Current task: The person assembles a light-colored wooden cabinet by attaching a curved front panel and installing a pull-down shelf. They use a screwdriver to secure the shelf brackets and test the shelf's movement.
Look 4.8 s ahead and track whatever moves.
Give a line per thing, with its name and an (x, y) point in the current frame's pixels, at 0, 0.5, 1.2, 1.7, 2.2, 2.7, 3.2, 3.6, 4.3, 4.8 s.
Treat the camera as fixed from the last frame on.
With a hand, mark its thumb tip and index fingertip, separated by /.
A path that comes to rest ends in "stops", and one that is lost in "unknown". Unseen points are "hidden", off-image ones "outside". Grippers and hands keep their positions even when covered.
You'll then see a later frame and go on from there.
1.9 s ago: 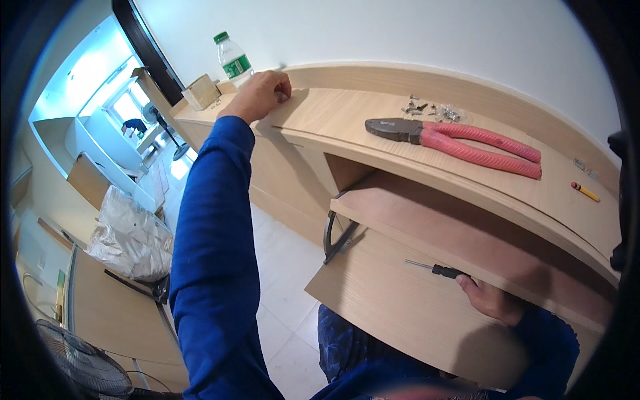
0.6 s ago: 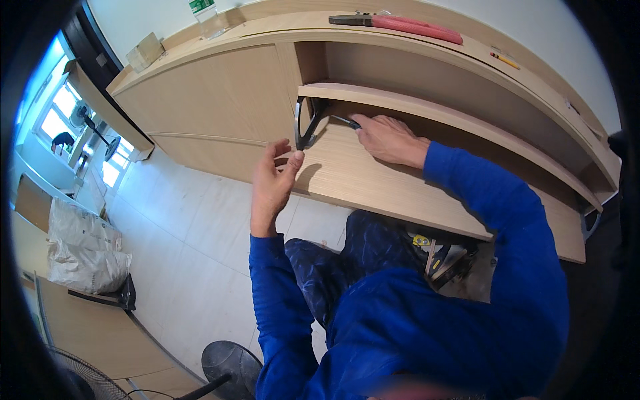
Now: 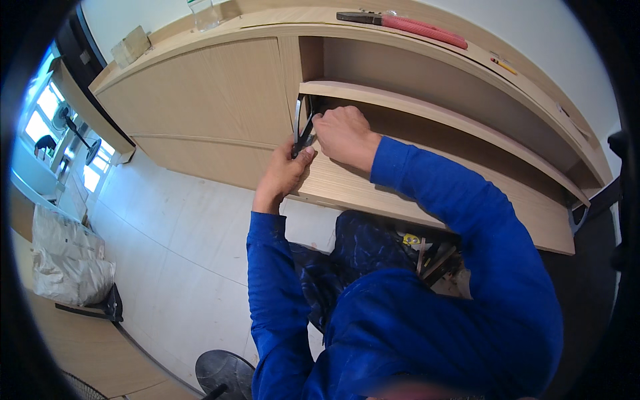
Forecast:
black-handled screwdriver: (316, 116) (326, 102) (327, 102) (326, 103) (324, 104) (324, 105) (325, 105) (324, 105) hidden hidden
wooden pull-down shelf panel: (425, 198) (412, 189) (399, 188) (405, 189) (403, 189) (399, 192) (399, 191) (401, 189) (404, 198) (402, 199)
right hand: (330, 137)/(328, 125) (317, 115)/(324, 105) (314, 118)/(321, 108) (313, 116)/(318, 103) (311, 117)/(318, 107) (312, 116)/(324, 101) (314, 119)/(316, 108) (313, 119)/(322, 105) (304, 111)/(311, 107) (306, 117)/(312, 110)

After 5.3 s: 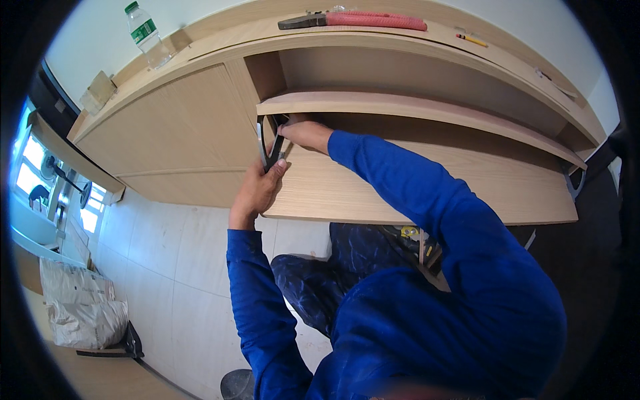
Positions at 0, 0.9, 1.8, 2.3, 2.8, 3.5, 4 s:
black-handled screwdriver: hidden hidden hidden (549, 71) (484, 76) (310, 126) (293, 117)
wooden pull-down shelf panel: (385, 198) (444, 170) (428, 181) (444, 192) (435, 199) (391, 190) (391, 190)
thin dark metal bit: (545, 76) (545, 76) (545, 76) (541, 73) (470, 79) (299, 132) hidden
left hand: (285, 160)/(280, 147) (281, 164)/(278, 151) (277, 136)/(277, 120) (266, 133)/(270, 118) (269, 143)/(277, 128) (274, 243)/(279, 240) (267, 280)/(270, 277)
right hand: (273, 131)/(281, 128) (271, 135)/(273, 141) (526, 145)/(517, 127) (546, 74)/(545, 69) (552, 65)/(550, 52) (310, 134)/(306, 125) (298, 127)/(290, 117)

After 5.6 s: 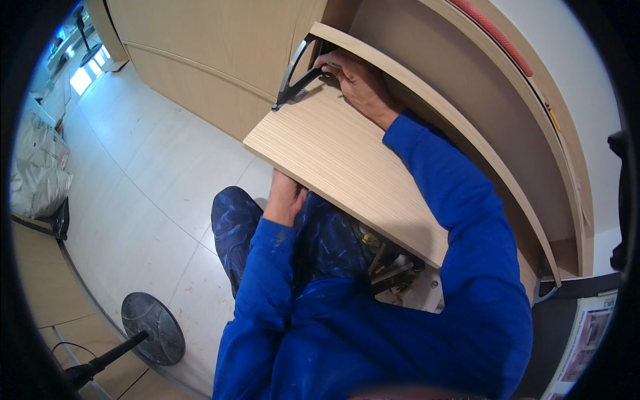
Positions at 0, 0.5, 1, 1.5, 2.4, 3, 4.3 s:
black-handled screwdriver: hidden (307, 63) hidden hidden (333, 60) outside hidden
wooden pull-down shelf panel: (390, 185) (391, 188) (388, 184) (397, 188) (400, 185) (421, 176) (408, 187)
left hand: (292, 149)/(302, 144) (284, 155)/(294, 152) (231, 163)/(245, 155) (262, 129)/(254, 125) (276, 126)/(264, 121) (283, 129)/(268, 121) (287, 168)/(274, 113)
right hand: (330, 70)/(315, 61) (318, 73)/(308, 64) (323, 67)/(320, 62) (326, 72)/(319, 61) (324, 74)/(322, 74) outside (409, 57)/(394, 45)

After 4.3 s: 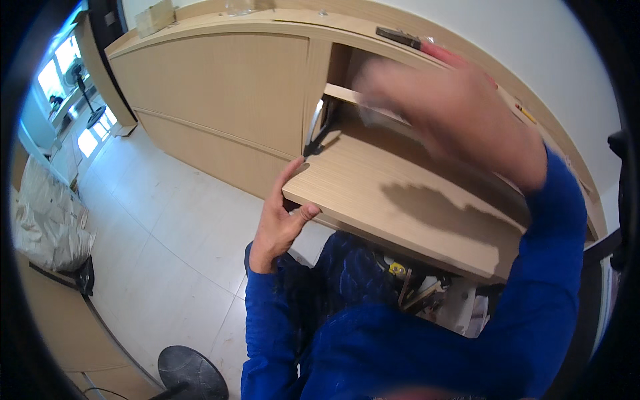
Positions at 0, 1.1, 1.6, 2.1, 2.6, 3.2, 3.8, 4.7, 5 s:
black-handled screwdriver: hidden (527, 287) (539, 285) (538, 284) (542, 283) (506, 338) (553, 299) (541, 234) (543, 236)
wooden pull-down shelf panel: (420, 205) (449, 217) (476, 233) (525, 256) stops
thin dark metal bit: hidden (522, 265) (536, 263) (538, 260) (543, 194) (534, 124) (543, 131) stops
left hand: (322, 208)/(300, 165) (254, 187)/(245, 154) (251, 193)/(263, 176) (525, 268)/(529, 255) (566, 219)/(564, 216) (528, 112)/(528, 107) (553, 297)/(551, 291) (541, 234)/(537, 226) (542, 235)/(537, 230)
right hand: (400, 108)/(388, 101) (532, 272)/(524, 266) (544, 269)/(537, 263) (545, 270)/(540, 259) (545, 271)/(547, 262) (506, 337)/(499, 336) (556, 299)/(552, 294) outside/(437, 399) (445, 399)/(439, 397)

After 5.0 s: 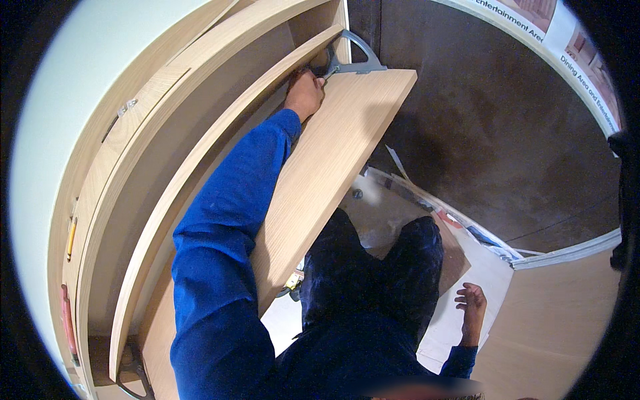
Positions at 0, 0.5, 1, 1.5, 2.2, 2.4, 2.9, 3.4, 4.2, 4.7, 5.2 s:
black-handled screwdriver: (327, 75) (326, 76) (328, 77) (328, 76) (310, 85) (303, 80) hidden hidden hidden hidden hidden
left hand: (323, 78)/(314, 82) (324, 80)/(315, 81) (327, 80)/(312, 80) (325, 83)/(317, 85) (319, 86)/(312, 75) (308, 91)/(299, 82) (308, 91)/(297, 70) (304, 107)/(301, 94) (310, 95)/(304, 75) stops
right hand: (470, 287)/(465, 285) (471, 271)/(465, 272) (433, 186)/(426, 179) (404, 139)/(399, 134) (322, 65)/(313, 57) (317, 62)/(308, 56) (324, 74)/(317, 69) (310, 95)/(308, 91) (309, 90)/(306, 86) (314, 86)/(311, 80) (313, 87)/(311, 82)

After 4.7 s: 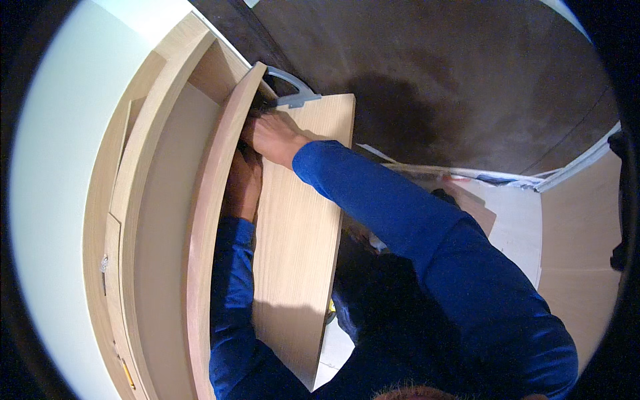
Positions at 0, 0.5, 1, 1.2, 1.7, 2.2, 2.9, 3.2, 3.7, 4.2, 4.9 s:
wooden pull-down shelf panel: (288, 255) (288, 255) (288, 255) (288, 255) (288, 255) (289, 259) (289, 269) (288, 263) (284, 263) (277, 262) (275, 271)
left hand: (249, 144)/(235, 130) (249, 144)/(239, 132) (248, 141)/(240, 130) (248, 143)/(241, 131) (257, 140)/(248, 131) (251, 134)/(244, 126) (259, 133)/(248, 128) (260, 122)/(247, 120) (250, 127)/(245, 131) (240, 157)/(239, 144) (257, 130)/(254, 122)
right hand: (252, 135)/(246, 130) (252, 136)/(248, 131) (264, 132)/(258, 128) (261, 127)/(256, 124) (265, 132)/(264, 130) (307, 284)/(298, 266) (289, 292)/(289, 289) (287, 287)/(286, 284) (285, 287)/(284, 286) (284, 289)/(283, 284) (287, 284)/(286, 283)

